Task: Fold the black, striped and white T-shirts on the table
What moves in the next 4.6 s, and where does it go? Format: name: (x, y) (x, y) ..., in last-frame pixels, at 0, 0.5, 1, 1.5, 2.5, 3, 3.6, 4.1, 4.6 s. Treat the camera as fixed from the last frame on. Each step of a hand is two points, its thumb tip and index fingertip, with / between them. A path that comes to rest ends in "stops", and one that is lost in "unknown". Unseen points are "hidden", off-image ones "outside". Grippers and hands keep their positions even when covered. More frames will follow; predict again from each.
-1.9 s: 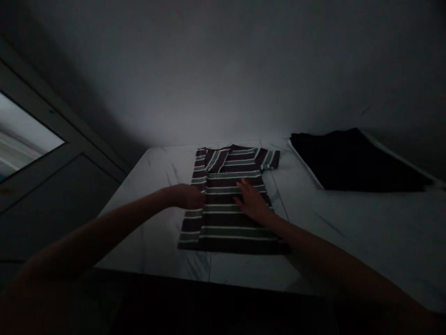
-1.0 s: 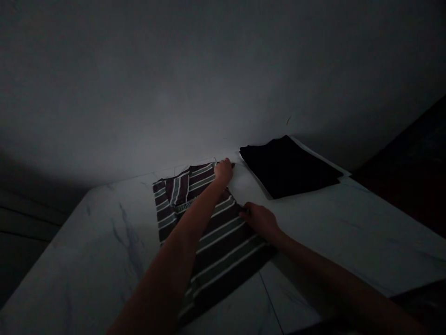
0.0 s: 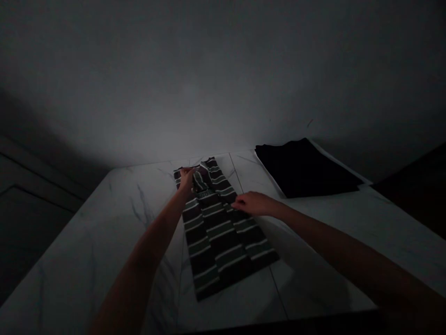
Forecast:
striped T-shirt: (217, 223) (217, 222) (217, 222) (217, 222) (216, 219) (206, 207) (207, 191) stops
right hand: (233, 207)/(237, 210) (212, 172)/(210, 165) (210, 176)/(211, 168) (232, 241)/(228, 218) (265, 252)/(252, 253) (227, 183)/(224, 180) (222, 166)/(222, 159) (209, 177)/(211, 167) (216, 209)/(211, 195)

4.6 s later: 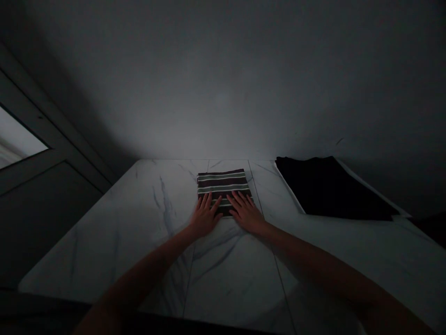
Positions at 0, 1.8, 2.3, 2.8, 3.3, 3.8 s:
striped T-shirt: (224, 192) (325, 182) (326, 185) (318, 186) (324, 190) (324, 190)
left hand: (222, 214)/(221, 197) (308, 186)/(305, 173) (296, 176)/(286, 170) (285, 163)/(281, 163) (324, 181)/(308, 168) (311, 172)/(303, 159)
right hand: (229, 211)/(226, 197) (345, 174)/(340, 172) (345, 172)/(338, 176) (337, 165)/(332, 166) (312, 169)/(310, 162) (317, 173)/(323, 166)

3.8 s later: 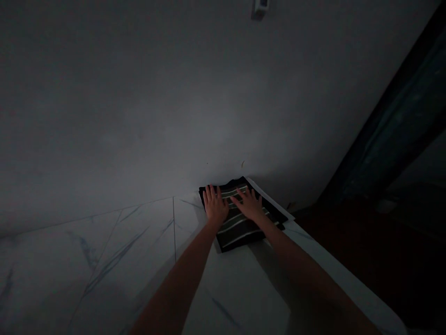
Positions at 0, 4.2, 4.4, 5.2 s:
striped T-shirt: (238, 216) (231, 225) (187, 273) outside
black T-shirt: (244, 241) (225, 198) (212, 245) (66, 305)
left hand: (226, 201)/(218, 189) (228, 236)/(210, 210) (160, 307)/(154, 264) outside

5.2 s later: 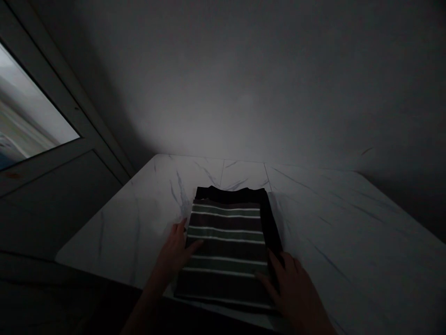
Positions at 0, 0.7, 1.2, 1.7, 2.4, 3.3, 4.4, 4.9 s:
striped T-shirt: (225, 249) (219, 243) (143, 128) (141, 203) (139, 199) stops
black T-shirt: (233, 195) (229, 253) (229, 253) (229, 253) (230, 250) (136, 211) (134, 225) (134, 225)
black T-shirt: hidden hidden hidden hidden hidden (235, 223) (219, 219) (136, 123)
left hand: (199, 238)/(189, 220) (190, 190)/(190, 190) (96, 96)/(91, 90) (119, 220)/(120, 220) (204, 184)/(208, 181) (120, 213)/(122, 215) (180, 168)/(179, 162) unknown
right hand: (257, 271)/(262, 250) (249, 197)/(248, 195) (169, 132)/(167, 127) (184, 230)/(181, 223) (230, 197)/(228, 192) (150, 235)/(138, 237) (236, 183)/(242, 180) (177, 131)/(161, 111)

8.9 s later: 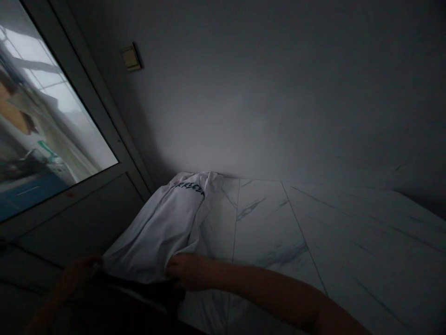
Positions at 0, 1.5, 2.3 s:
right hand: (175, 286)/(168, 278) (317, 248)/(313, 231) (296, 254)/(286, 236)

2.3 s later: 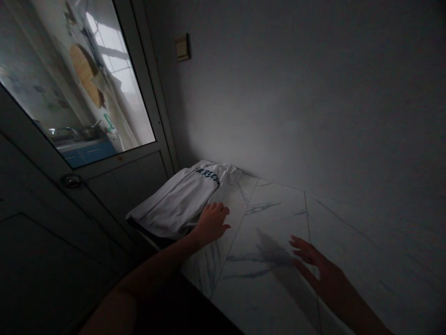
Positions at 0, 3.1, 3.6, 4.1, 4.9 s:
white T-shirt with lettering: (181, 200) (272, 247) (270, 257) (263, 271) (273, 248)
left hand: (228, 229)/(228, 217) (245, 192)/(246, 191) (255, 207)/(255, 197) (209, 213)/(207, 209) (275, 180)/(274, 179)
right hand: (293, 256)/(289, 239) (337, 208)/(337, 206) (339, 245)/(337, 243) (365, 268)/(366, 269) (326, 192)/(326, 188)

